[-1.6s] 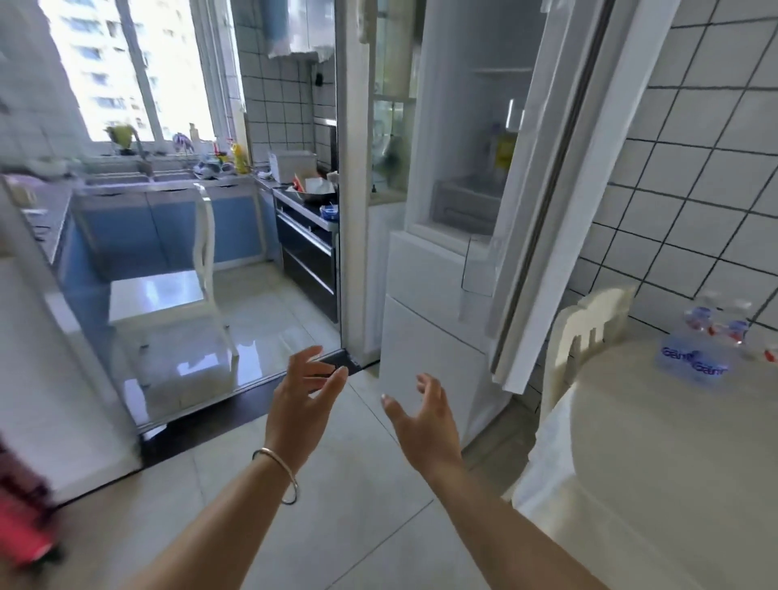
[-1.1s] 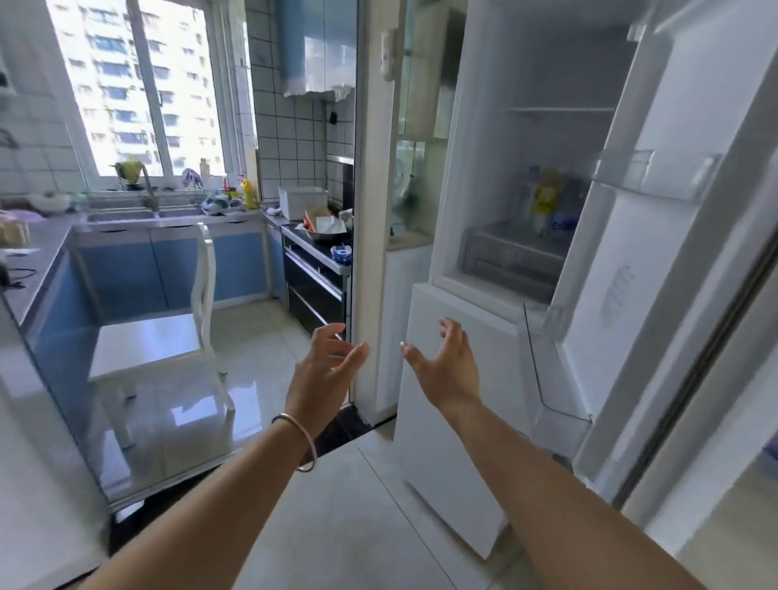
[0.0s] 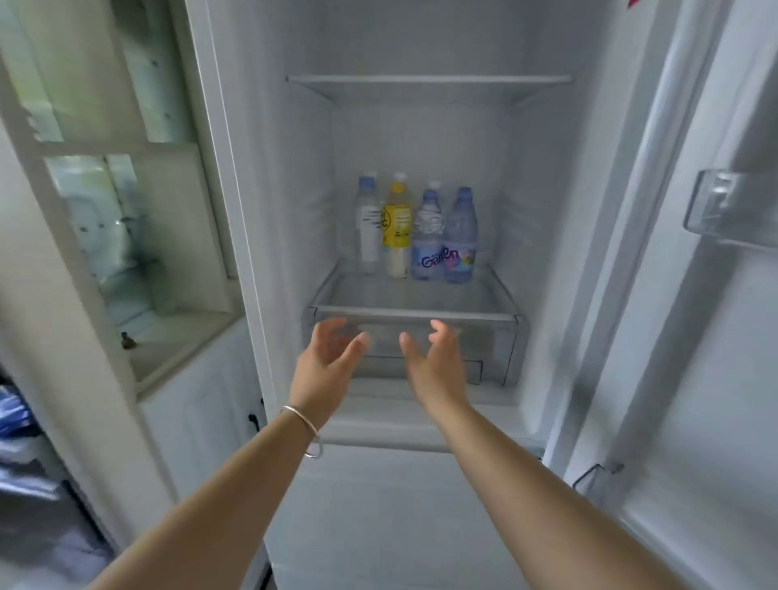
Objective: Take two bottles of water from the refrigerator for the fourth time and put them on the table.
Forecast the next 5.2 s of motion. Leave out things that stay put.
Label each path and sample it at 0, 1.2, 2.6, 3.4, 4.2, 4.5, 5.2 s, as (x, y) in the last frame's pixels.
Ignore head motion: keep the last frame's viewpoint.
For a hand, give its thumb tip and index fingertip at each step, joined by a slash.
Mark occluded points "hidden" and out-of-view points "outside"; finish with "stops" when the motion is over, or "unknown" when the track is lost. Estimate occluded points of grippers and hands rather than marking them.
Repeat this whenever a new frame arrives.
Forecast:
clear bottle with plain blue cap and white label: (368, 224) (366, 223) (396, 370) hidden hidden outside outside
yellow-label bottle with yellow cap: (396, 230) (395, 229) (453, 396) hidden hidden outside outside
left hand: (363, 334)/(350, 322) (376, 208)/(361, 200) (406, 333)/(414, 327) unknown
right hand: (404, 331)/(433, 316) (380, 206)/(398, 195) (419, 380)/(455, 376) unknown

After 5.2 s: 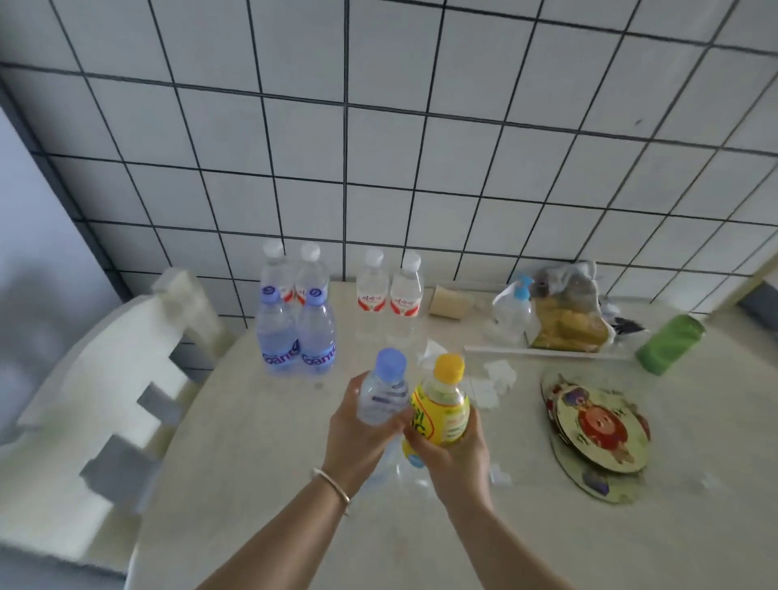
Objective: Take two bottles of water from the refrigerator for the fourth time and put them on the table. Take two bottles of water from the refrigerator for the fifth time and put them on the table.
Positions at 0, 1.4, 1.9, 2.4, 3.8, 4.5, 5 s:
clear bottle with plain blue cap and white label: (382, 414) (367, 328) (369, 336) stops
yellow-label bottle with yellow cap: (435, 420) (403, 335) stops
left hand: (415, 412)/(385, 383) (401, 338)/(365, 324) (349, 419)/(291, 389) outside unknown
right hand: (398, 428)/(435, 409) (385, 353)/(424, 326) (396, 428)/(435, 375) outside unknown

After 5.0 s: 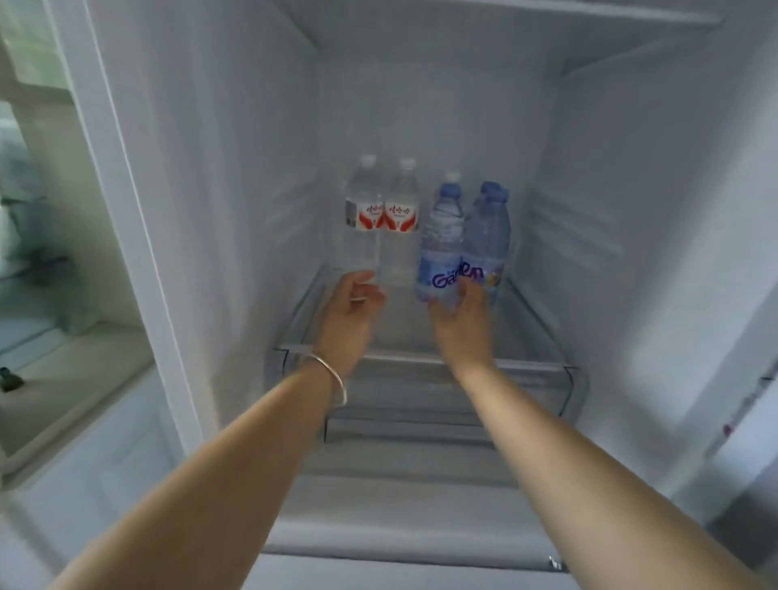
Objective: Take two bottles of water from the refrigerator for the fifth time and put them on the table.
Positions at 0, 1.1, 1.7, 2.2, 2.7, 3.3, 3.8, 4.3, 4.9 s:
blue Ganten bottle with purple lettering: (441, 246) (438, 251) (458, 393) hidden hidden hidden hidden outside outside
blue Ganten bottle with pink label patch: (485, 248) (482, 253) (552, 423) hidden hidden hidden hidden outside outside
left hand: (379, 295)/(376, 277) (463, 246)/(440, 230) (488, 412)/(469, 370) unknown
right hand: (428, 298)/(451, 283) (456, 246)/(482, 245) (498, 405)/(555, 413) unknown

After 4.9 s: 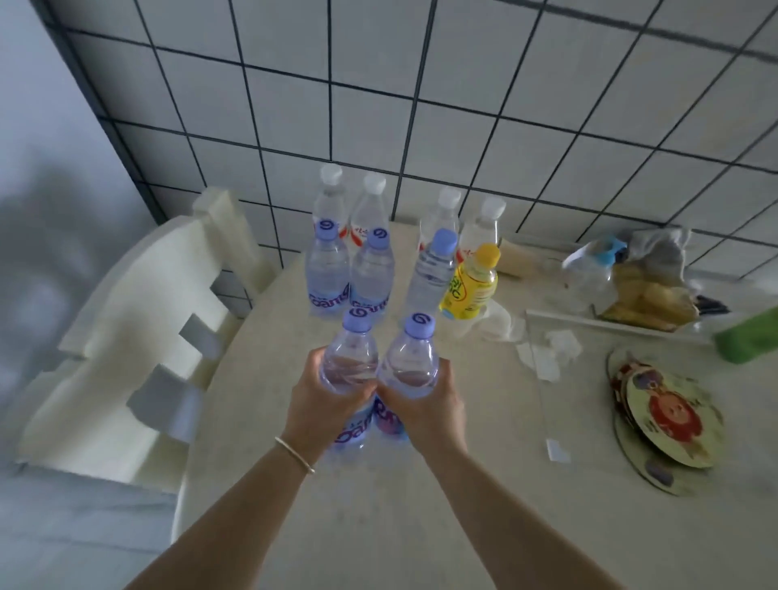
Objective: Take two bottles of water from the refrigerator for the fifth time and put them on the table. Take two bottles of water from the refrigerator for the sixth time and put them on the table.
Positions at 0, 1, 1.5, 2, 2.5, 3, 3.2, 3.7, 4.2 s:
blue Ganten bottle with purple lettering: (349, 377) (317, 320) (325, 313) stops
blue Ganten bottle with pink label patch: (406, 377) (369, 316) (370, 327) stops
left hand: (381, 384)/(346, 358) (354, 326)/(346, 295) (313, 443)/(285, 416) outside unknown
right hand: (376, 380)/(414, 361) (347, 342)/(380, 317) (384, 461)/(415, 421) outside unknown

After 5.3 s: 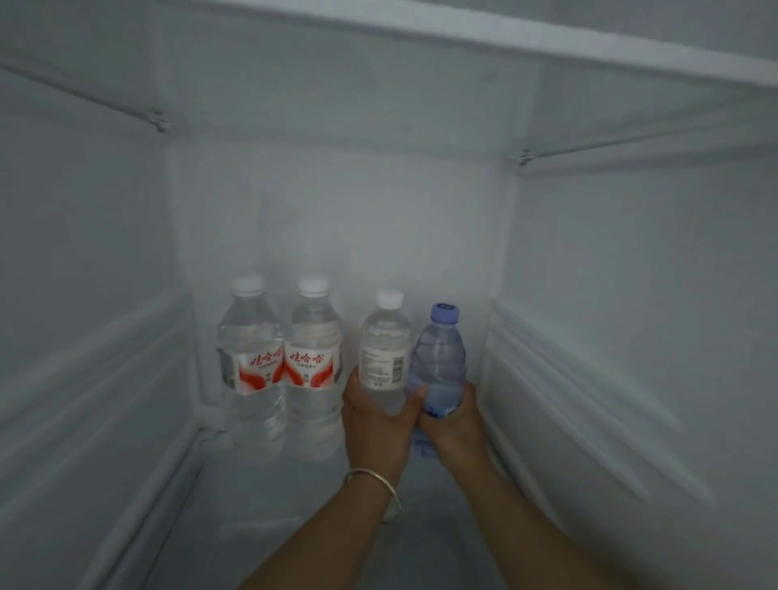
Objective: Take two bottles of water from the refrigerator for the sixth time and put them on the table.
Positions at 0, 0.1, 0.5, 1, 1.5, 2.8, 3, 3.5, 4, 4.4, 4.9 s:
clear bottle with white cap and white label: (384, 369) (385, 372) (389, 430) hidden hidden hidden hidden outside outside outside outside
blue water bottle with blue-green label: (436, 377) (438, 381) (475, 461) hidden hidden hidden hidden outside outside outside outside
left hand: (426, 380)/(389, 361) (422, 371)/(392, 365) (433, 439)/(380, 407) unknown
right hand: (411, 411)/(413, 414) (410, 413)/(414, 421) (423, 501)/(449, 522) unknown

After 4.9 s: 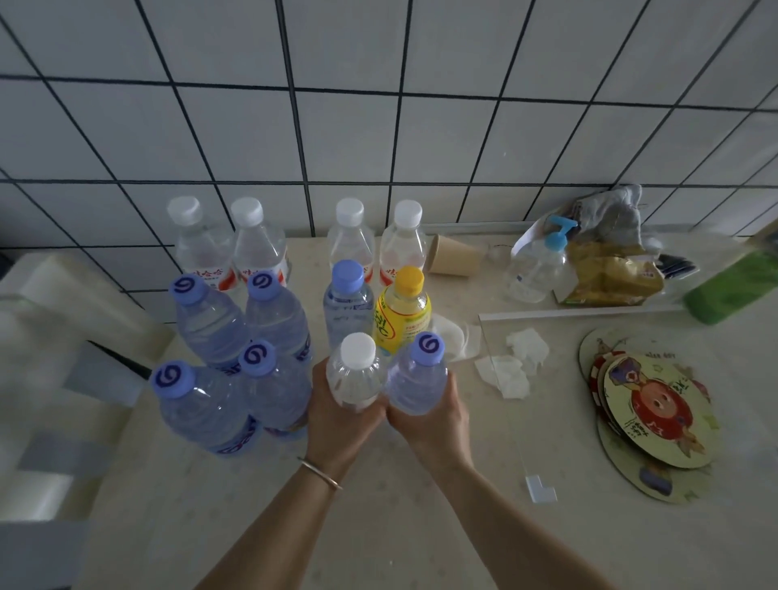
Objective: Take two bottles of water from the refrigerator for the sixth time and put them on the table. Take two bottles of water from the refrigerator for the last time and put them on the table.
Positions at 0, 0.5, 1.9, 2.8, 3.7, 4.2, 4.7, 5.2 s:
clear bottle with white cap and white label: (355, 377) (362, 395) hidden hidden hidden hidden hidden hidden
blue water bottle with blue-green label: (416, 380) (424, 400) hidden hidden hidden hidden hidden hidden
left hand: (386, 396)/(348, 365) (383, 415)/(355, 380) unknown
right hand: (379, 403)/(414, 371) (393, 439)/(426, 393) unknown

